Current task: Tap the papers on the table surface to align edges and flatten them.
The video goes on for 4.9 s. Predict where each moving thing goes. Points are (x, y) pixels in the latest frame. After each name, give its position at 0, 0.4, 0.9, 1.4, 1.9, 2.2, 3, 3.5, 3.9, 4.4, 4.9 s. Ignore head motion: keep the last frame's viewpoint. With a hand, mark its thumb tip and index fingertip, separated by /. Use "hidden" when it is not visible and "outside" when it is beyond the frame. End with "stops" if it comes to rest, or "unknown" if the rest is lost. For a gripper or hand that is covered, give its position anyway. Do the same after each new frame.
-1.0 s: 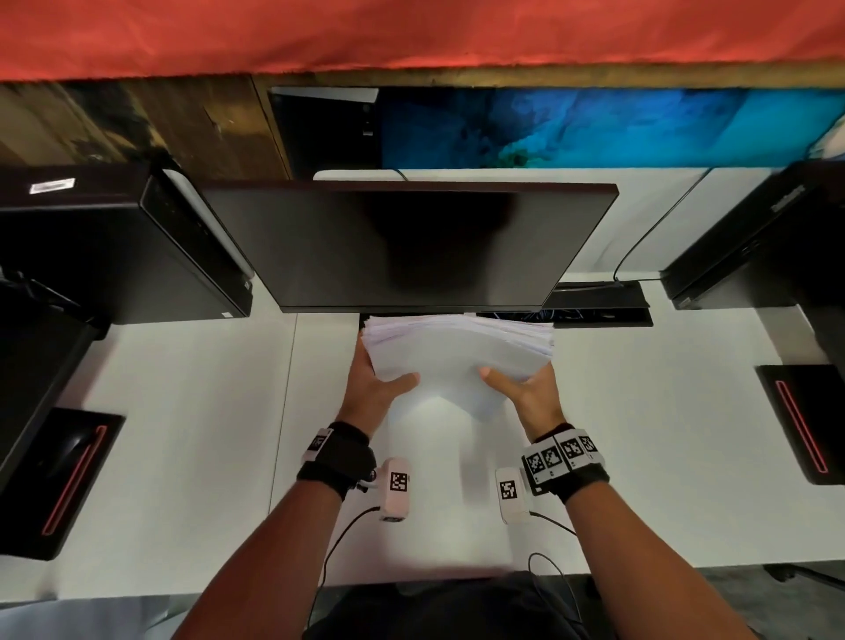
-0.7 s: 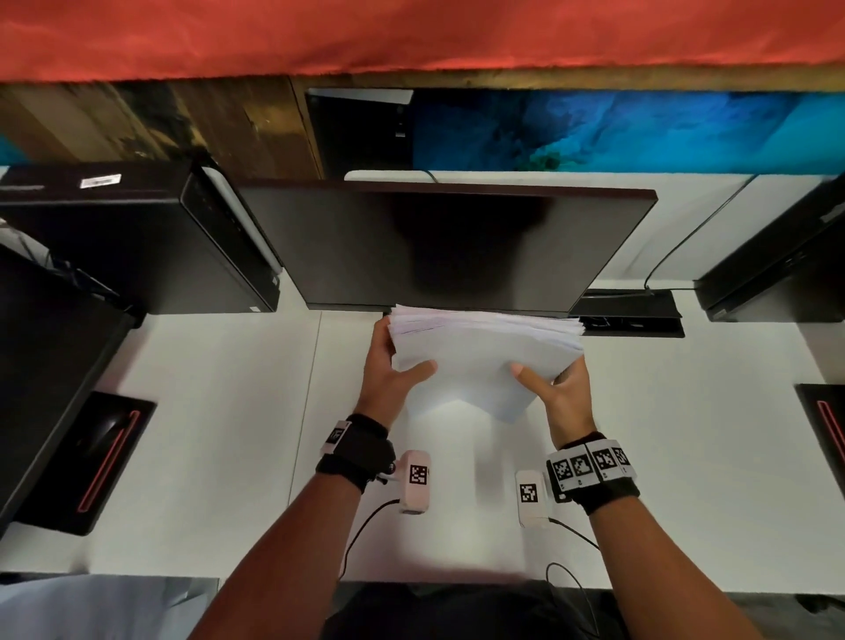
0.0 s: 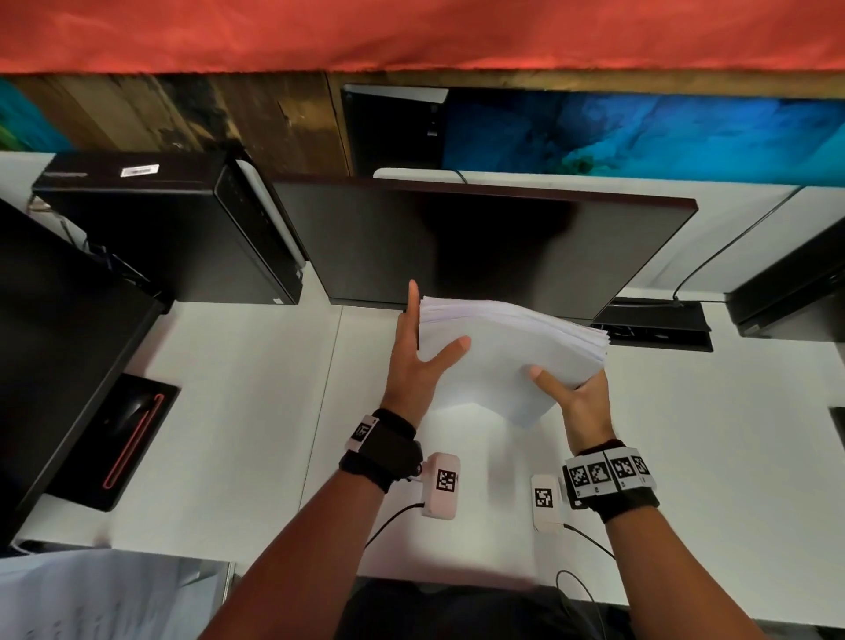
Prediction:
stack of white papers: (507, 356) (507, 356) (506, 357) (510, 353) (505, 357) (510, 353) (502, 353) (496, 395) (491, 428) (496, 445) (544, 449)
left hand: (463, 336)/(413, 287) (438, 300)/(437, 286) (421, 303)/(448, 299) (470, 358)/(443, 311) (467, 361)/(451, 329) (469, 366)/(455, 332) (461, 387)/(453, 360) unknown
right hand: (531, 372)/(553, 335) (536, 368)/(559, 337) (538, 366)/(566, 333) (551, 354)/(609, 321) (570, 354)/(601, 309) (544, 372)/(584, 331) (522, 394)/(538, 361) unknown

